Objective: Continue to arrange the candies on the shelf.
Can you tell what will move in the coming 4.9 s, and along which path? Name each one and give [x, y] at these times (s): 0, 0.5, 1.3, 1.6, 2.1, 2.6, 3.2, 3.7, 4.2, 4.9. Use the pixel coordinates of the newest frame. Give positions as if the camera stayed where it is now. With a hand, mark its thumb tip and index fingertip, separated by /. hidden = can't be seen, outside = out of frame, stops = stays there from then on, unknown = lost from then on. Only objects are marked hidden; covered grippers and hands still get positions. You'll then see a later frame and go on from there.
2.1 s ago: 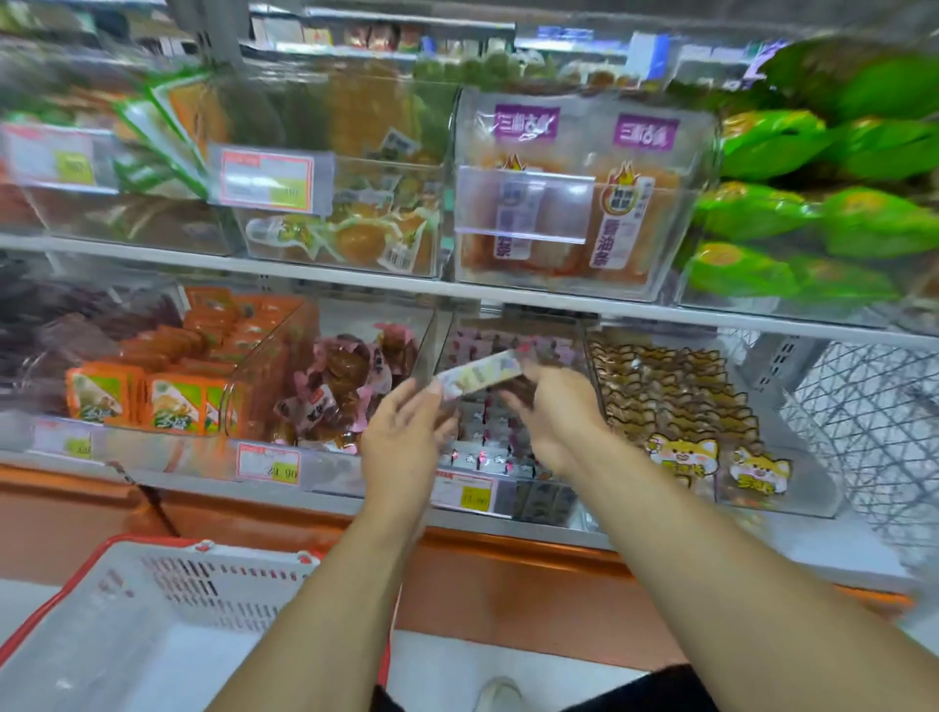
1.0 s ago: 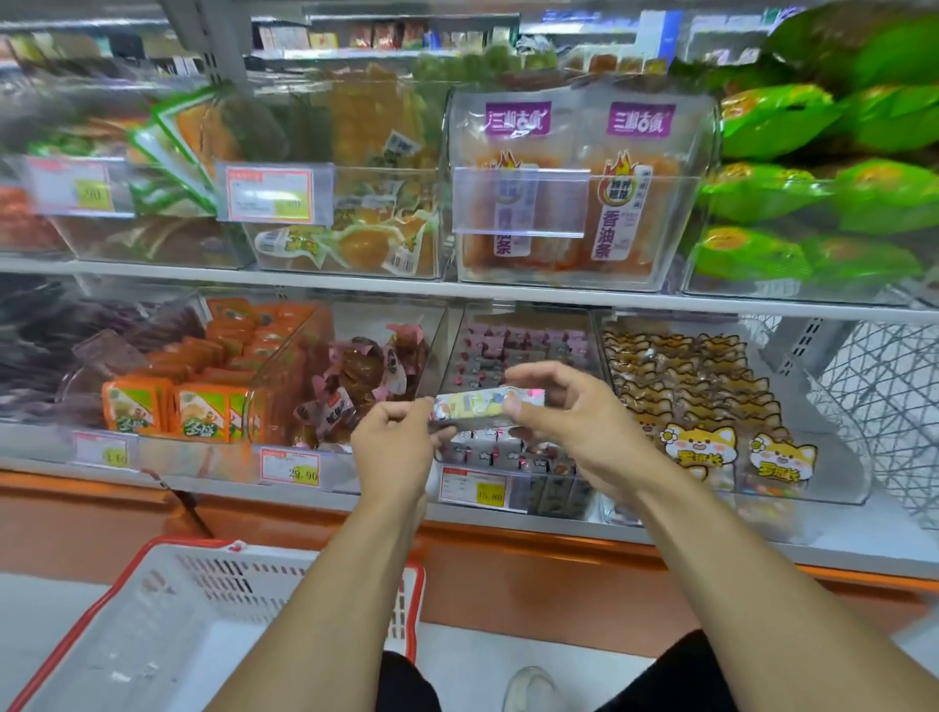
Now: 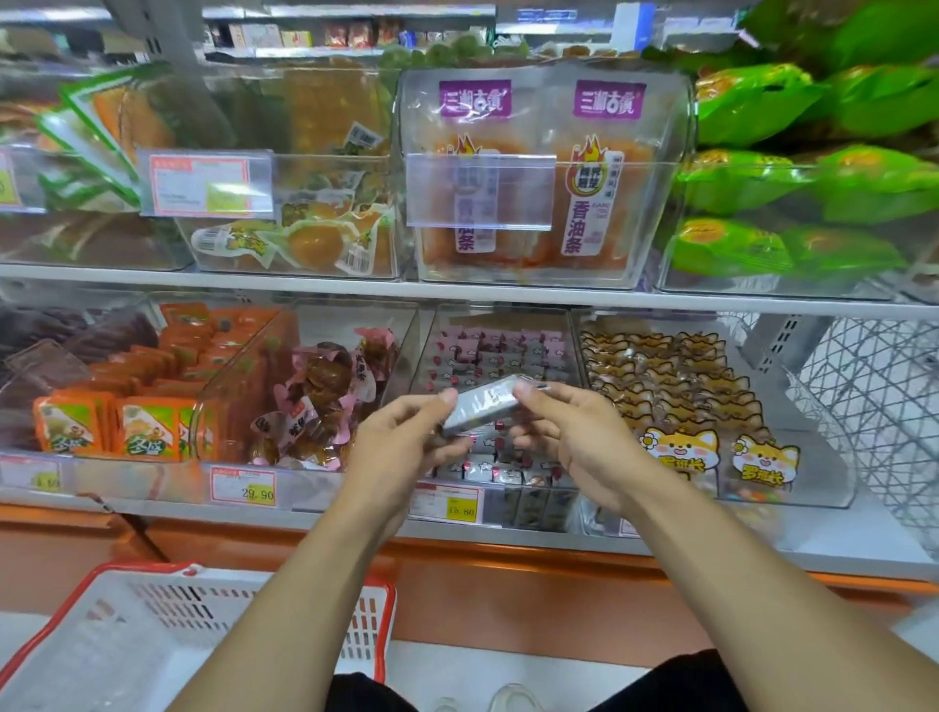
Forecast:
silver and yellow candy bar: [486, 404] [499, 394] [512, 318] [498, 332] hidden hidden hidden hidden hidden hidden
pink wrapped candy bar: hidden hidden hidden hidden hidden [472, 331] [490, 403] [500, 401] [491, 403] [505, 401]
left hand: [451, 391]/[456, 404] [466, 383]/[476, 401] [500, 414]/[490, 399] [493, 418]/[484, 399] [497, 433]/[489, 409] [494, 425]/[489, 402] [431, 399]/[441, 396] [447, 390]/[457, 397] [431, 400]/[442, 398] [462, 386]/[464, 399]
right hand: [514, 386]/[505, 396] [527, 384]/[511, 398] [507, 321]/[530, 312] [506, 340]/[496, 318] [491, 347]/[475, 332] [501, 310]/[482, 314] [544, 406]/[532, 402] [554, 405]/[544, 400] [542, 390]/[550, 373] [531, 391]/[521, 393]

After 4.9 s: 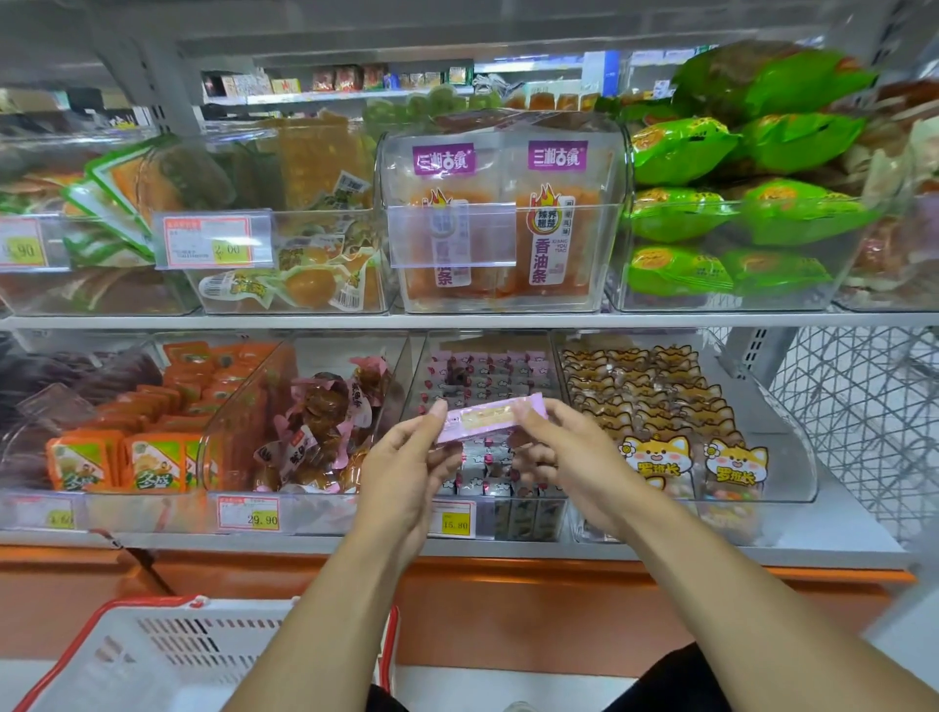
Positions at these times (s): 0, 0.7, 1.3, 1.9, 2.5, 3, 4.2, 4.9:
pink wrapped candy bar: [489, 418] [490, 417] [495, 393] [461, 362] hidden hidden hidden hidden
pink wrapped candy bar: hidden hidden hidden hidden hidden [451, 341] [469, 416] [479, 424]
left hand: [448, 406]/[451, 418] [455, 412]/[461, 426] [455, 414]/[444, 416] [486, 453]/[468, 421] [488, 454]/[473, 424] [469, 439]/[463, 418] [412, 418]/[421, 416] [432, 414]/[451, 418]
right hand: [511, 408]/[504, 411] [511, 423]/[509, 407] [519, 390]/[530, 376] [463, 361]/[462, 340] [441, 370]/[444, 371] [459, 337]/[471, 328] [523, 417]/[518, 416] [497, 409]/[499, 411]

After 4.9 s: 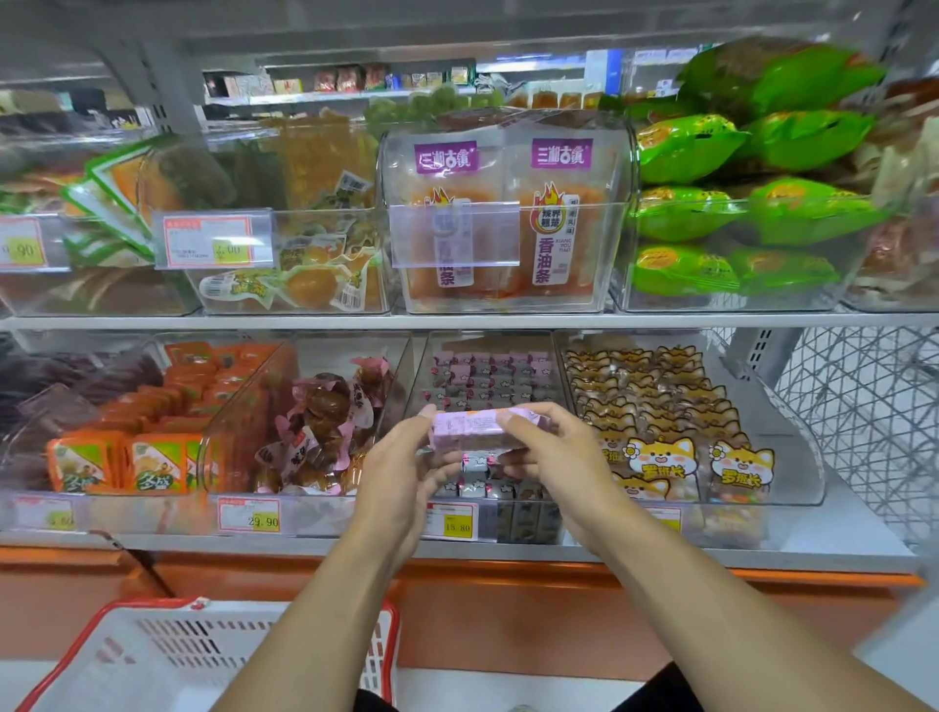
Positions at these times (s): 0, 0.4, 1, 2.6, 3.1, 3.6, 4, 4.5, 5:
pink wrapped candy bar: hidden hidden hidden hidden hidden [467, 371] [468, 430] [485, 442] [484, 433]
left hand: [434, 416]/[453, 419] [427, 407]/[439, 423] [429, 406]/[442, 433] [477, 445]/[458, 409] [475, 446]/[462, 412] [438, 419]/[430, 402] [418, 418]/[425, 427] [439, 422]/[421, 444] [448, 429]/[451, 421]
right hand: [499, 411]/[501, 412] [479, 447]/[494, 393] [511, 399]/[499, 416] [452, 366]/[444, 373] [449, 349]/[446, 359] [499, 362]/[497, 359] [511, 439]/[504, 436] [493, 459]/[508, 403] [518, 417]/[515, 421]

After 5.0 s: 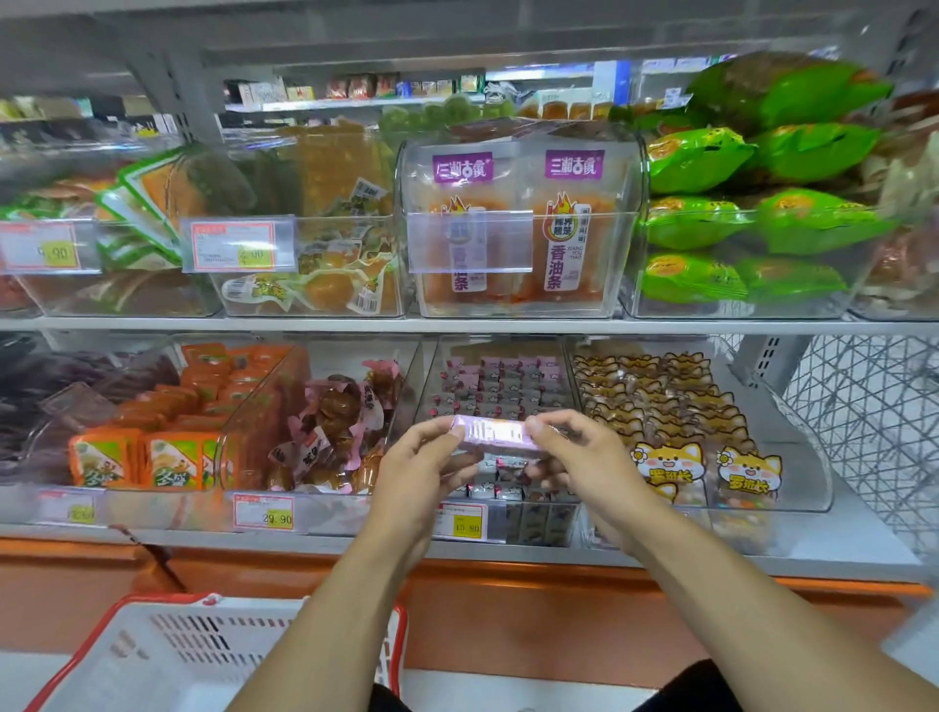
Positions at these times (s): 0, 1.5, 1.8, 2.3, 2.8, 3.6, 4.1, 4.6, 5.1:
pink wrapped candy bar: [494, 435] [494, 439] [499, 379] [464, 346] [451, 344] [461, 340] hidden hidden hidden
left hand: [459, 431]/[462, 422] [446, 413]/[458, 447] [468, 420]/[453, 403] [479, 434]/[463, 402] [481, 438]/[464, 408] [485, 442]/[465, 407] [486, 441]/[468, 409] [487, 444]/[471, 412] [444, 413]/[428, 395]
right hand: [528, 419]/[524, 423] [512, 438]/[509, 429] [504, 387]/[515, 370] [467, 352]/[463, 349] [441, 350]/[451, 363] [456, 346]/[463, 343] [469, 371]/[466, 372] [484, 373]/[466, 364] [532, 362]/[525, 352]

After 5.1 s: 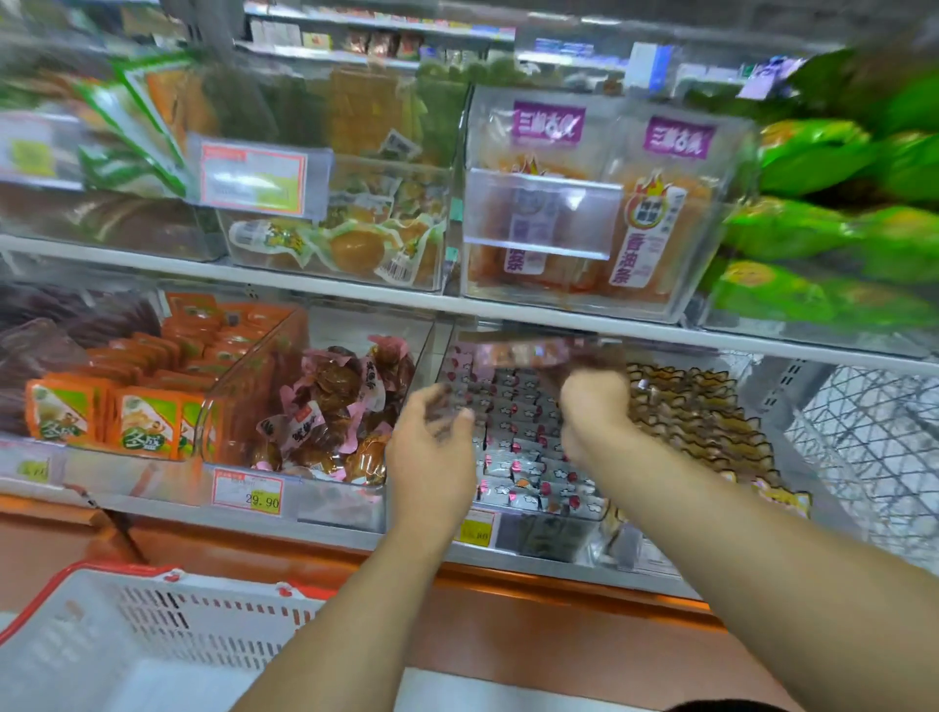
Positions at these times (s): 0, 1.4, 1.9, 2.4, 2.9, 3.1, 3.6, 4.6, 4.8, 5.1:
pink wrapped candy bar: [521, 354] [532, 433] [534, 444] [539, 437] [523, 400] [514, 350] hidden hidden hidden hidden
pink wrapped candy bar: hidden hidden hidden hidden hidden hidden hidden [501, 343] [517, 340] [525, 372]
left hand: [467, 406]/[448, 383] [478, 405]/[489, 433] [499, 421]/[503, 439] [498, 437]/[492, 435] [485, 416]/[465, 396] [493, 422]/[466, 388] [500, 440]/[484, 407] [496, 432]/[487, 405] [494, 438]/[481, 403] [468, 399]/[447, 375]
right hand: [563, 361]/[557, 348] [547, 455]/[550, 415] [569, 427]/[545, 432] [570, 422]/[558, 436] [549, 403]/[564, 389] [532, 347]/[543, 342] [500, 354]/[492, 343] [532, 328]/[534, 322] [547, 324]/[548, 328] [568, 357]/[571, 354]

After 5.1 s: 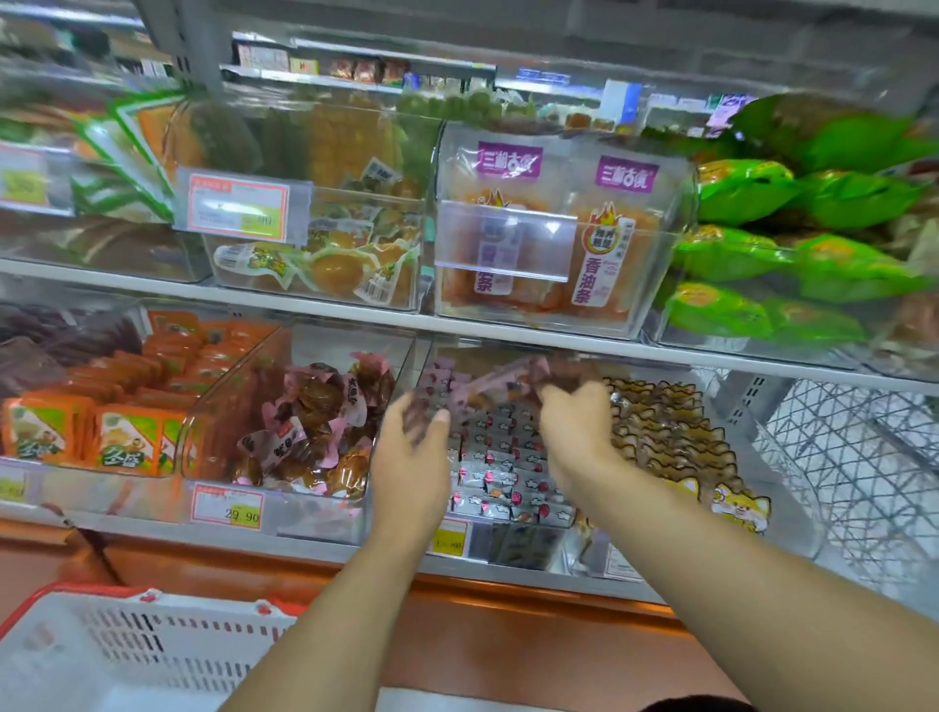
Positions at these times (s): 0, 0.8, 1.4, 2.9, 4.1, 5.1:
pink wrapped candy bar: [499, 386] [479, 441] [486, 438] [487, 453] hidden hidden
left hand: [444, 412]/[424, 390] [424, 433]/[431, 426] [427, 433]/[432, 425] [447, 419]/[449, 452] [477, 447]/[477, 433] [429, 419]/[428, 414]
right hand: [539, 372]/[542, 369] [528, 448]/[527, 445] [546, 441]/[546, 435] [520, 440]/[509, 448] [504, 379]/[484, 366] [534, 413]/[529, 404]

